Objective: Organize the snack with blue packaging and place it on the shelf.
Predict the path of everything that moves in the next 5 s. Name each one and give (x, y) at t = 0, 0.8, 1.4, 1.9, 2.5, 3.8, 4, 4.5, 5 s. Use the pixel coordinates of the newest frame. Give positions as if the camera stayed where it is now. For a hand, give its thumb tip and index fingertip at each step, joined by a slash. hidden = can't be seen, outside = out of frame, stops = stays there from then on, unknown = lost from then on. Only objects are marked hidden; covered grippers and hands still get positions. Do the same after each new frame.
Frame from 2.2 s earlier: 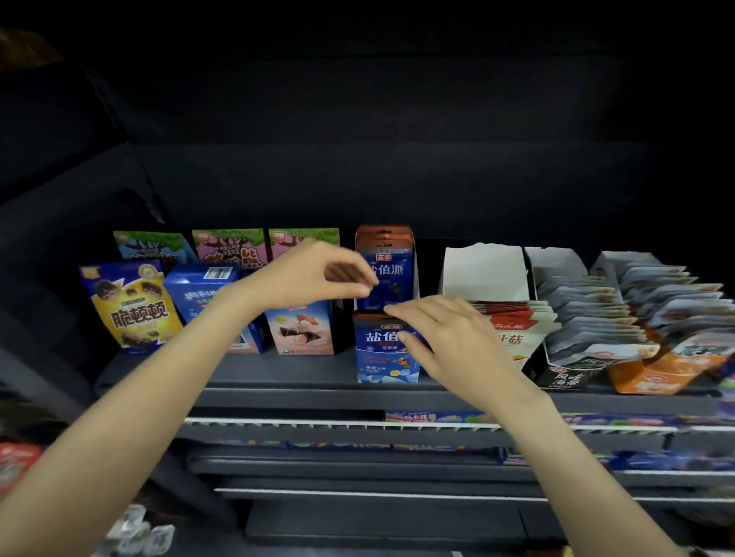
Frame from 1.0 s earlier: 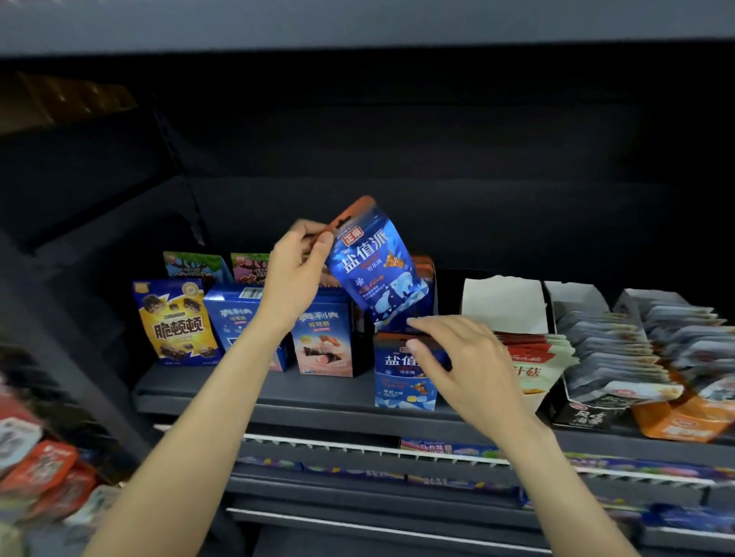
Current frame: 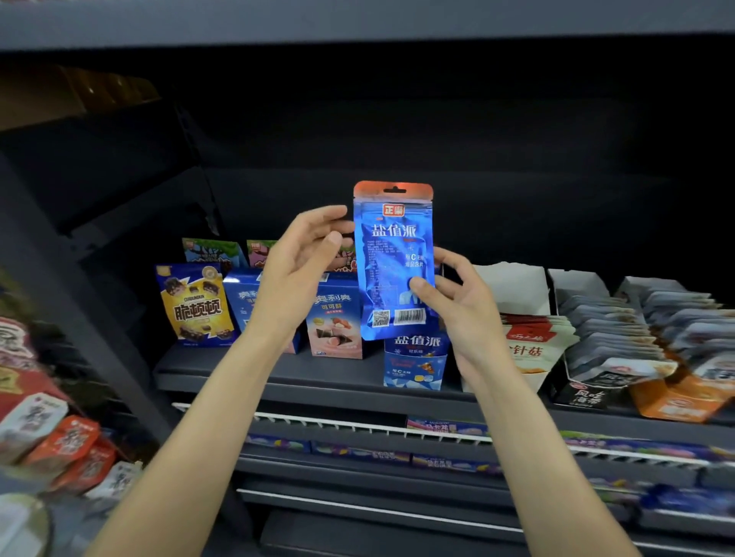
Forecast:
blue candy pouch with orange top: (394, 260) (390, 216) (420, 285) (424, 283) (424, 283) (424, 283) (424, 283) hidden hidden
blue candy pouch with orange top: hidden hidden hidden hidden (413, 314) (397, 258) (379, 228) (334, 214) (359, 232)
left hand: (336, 235)/(346, 210) (370, 210)/(374, 188) (412, 271)/(421, 254) (409, 303)/(416, 298) (400, 299)/(401, 301) (361, 226)/(361, 219) (334, 210)/(333, 209) (324, 212)/(323, 195) (319, 223)/(330, 205)
right hand: (411, 272)/(427, 250) (409, 302)/(417, 297) (425, 323)/(422, 304) (434, 325)/(423, 310) (436, 337)/(429, 313) (430, 319)/(426, 314) (429, 291)/(433, 269) (362, 266)/(385, 230) (404, 259)/(402, 253)

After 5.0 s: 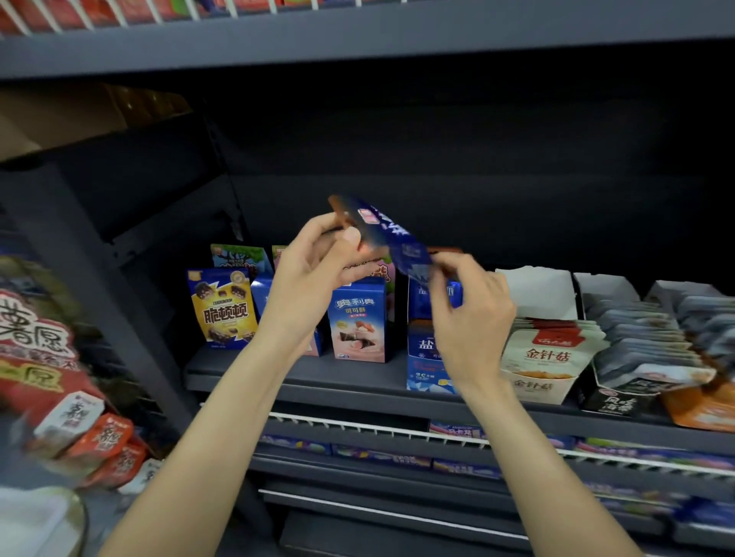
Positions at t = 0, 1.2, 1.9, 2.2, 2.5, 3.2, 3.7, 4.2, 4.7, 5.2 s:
blue candy pouch with orange top: (387, 238) (384, 245) (437, 279) (436, 294) (440, 294) (442, 293) (442, 293) hidden hidden hidden
blue candy pouch with orange top: hidden hidden hidden hidden hidden (440, 325) (436, 333) (437, 294) (401, 237) (376, 245)
left hand: (350, 229)/(360, 212) (349, 243)/(344, 225) (430, 257)/(432, 252) (427, 279)/(443, 256) (440, 272)/(447, 251) (423, 310)/(428, 309) (421, 325)/(426, 324) (422, 259)/(421, 252) (346, 220)/(349, 220) (317, 221)/(338, 219)
right hand: (431, 264)/(429, 258) (403, 305)/(394, 289) (455, 341)/(442, 321) (456, 337)/(444, 318) (463, 343)/(447, 320) (462, 358)/(450, 332) (458, 359)/(449, 333) (459, 353)/(451, 326) (447, 298)/(451, 277) (398, 262)/(400, 240)

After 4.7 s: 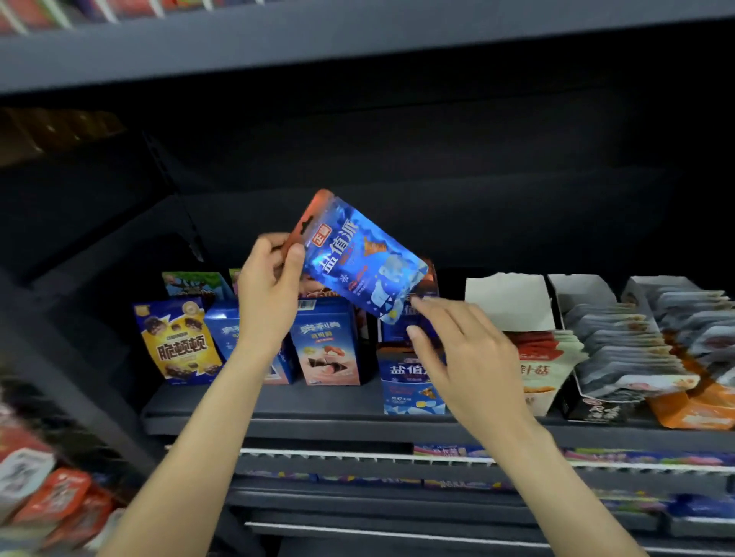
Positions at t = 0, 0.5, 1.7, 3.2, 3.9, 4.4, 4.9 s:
blue candy pouch with orange top: (358, 256) (327, 271) (336, 258) (410, 318) hidden hidden hidden
blue candy pouch with orange top: hidden hidden hidden (408, 352) (392, 297) (384, 248) (394, 283)
left hand: (295, 243)/(298, 242) (254, 251)/(279, 247) (322, 250)/(324, 231) (391, 337)/(401, 333) (354, 267)/(357, 269) (342, 247)/(354, 240) (335, 256)/(347, 230)
right hand: (410, 322)/(415, 297) (354, 287)/(354, 263) (387, 341)/(392, 318) (442, 371)/(430, 353) (431, 350)/(430, 330) (392, 299)/(404, 267) (419, 296)/(425, 277)

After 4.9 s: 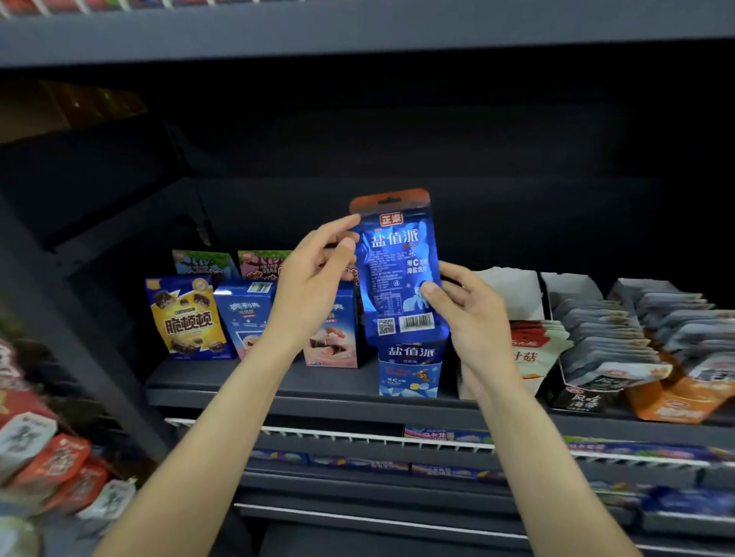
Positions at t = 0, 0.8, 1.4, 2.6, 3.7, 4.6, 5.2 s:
blue candy pouch with orange top: (399, 266) (383, 261) (392, 262) (411, 314) hidden hidden hidden
blue candy pouch with orange top: hidden hidden hidden (407, 342) (321, 232) (340, 269) (303, 263)
left hand: (347, 236)/(359, 213) (355, 263)/(351, 229) (369, 255)/(371, 226) (390, 336)/(399, 332) (281, 215)/(281, 220) (270, 248)/(288, 235) (295, 266)/(284, 248)
right hand: (422, 278)/(428, 262) (398, 307)/(382, 290) (409, 350)/(408, 342) (436, 356)/(428, 328) (340, 323)/(358, 254) (356, 296)/(370, 273) (398, 346)/(393, 303)

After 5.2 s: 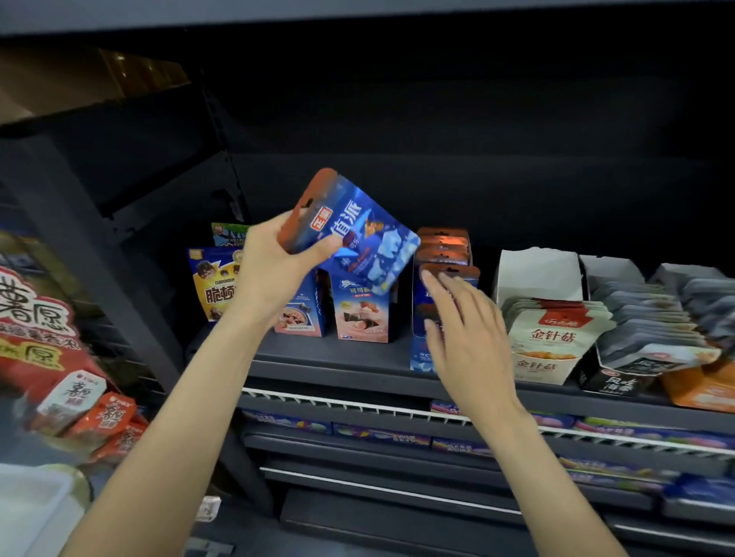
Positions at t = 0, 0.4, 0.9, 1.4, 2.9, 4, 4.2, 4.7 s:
blue candy pouch with orange top: (353, 233) (433, 253) (447, 291) (446, 288) hidden hidden hidden hidden
blue candy pouch with orange top: hidden hidden hidden hidden (430, 277) (416, 226) (439, 262) (431, 280)
left hand: (344, 236)/(336, 217) (426, 242)/(429, 227) (442, 294)/(467, 249) (436, 302)/(451, 242) (398, 246)/(397, 249) (334, 202)/(360, 203) (355, 232)/(375, 216) (384, 221)/(407, 238)
right hand: (436, 320)/(434, 277) (463, 345)/(456, 313) (463, 351)/(454, 317) (466, 349)/(454, 314) (464, 341)/(474, 286) (445, 257)/(446, 230) (455, 281)/(461, 260) (462, 318)/(457, 294)

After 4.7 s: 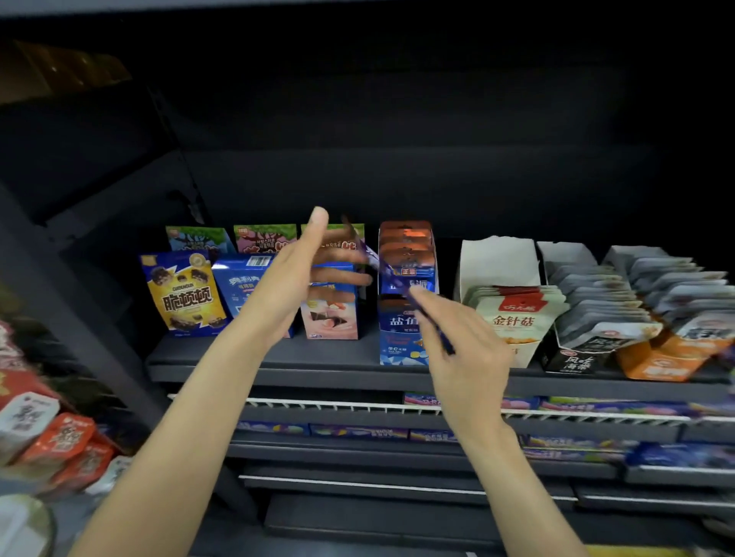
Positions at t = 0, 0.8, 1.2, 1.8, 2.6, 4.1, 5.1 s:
blue candy pouch with orange top: (388, 273) (370, 197) (357, 200) (380, 217) (411, 281) hidden hidden
blue candy pouch with orange top: hidden hidden hidden hidden hidden (338, 210) (341, 259)
left hand: (334, 216)/(363, 233) (340, 172)/(341, 150) (325, 183)/(320, 161) (353, 196)/(353, 175) (413, 258)/(420, 247) (297, 206)/(309, 198) (278, 212)/(308, 218)
right hand: (420, 310)/(414, 286) (431, 321)/(429, 296) (404, 285)/(405, 251) (414, 331)/(402, 301) (424, 334)/(411, 303) (355, 274)/(360, 228) (356, 293)/(356, 269)

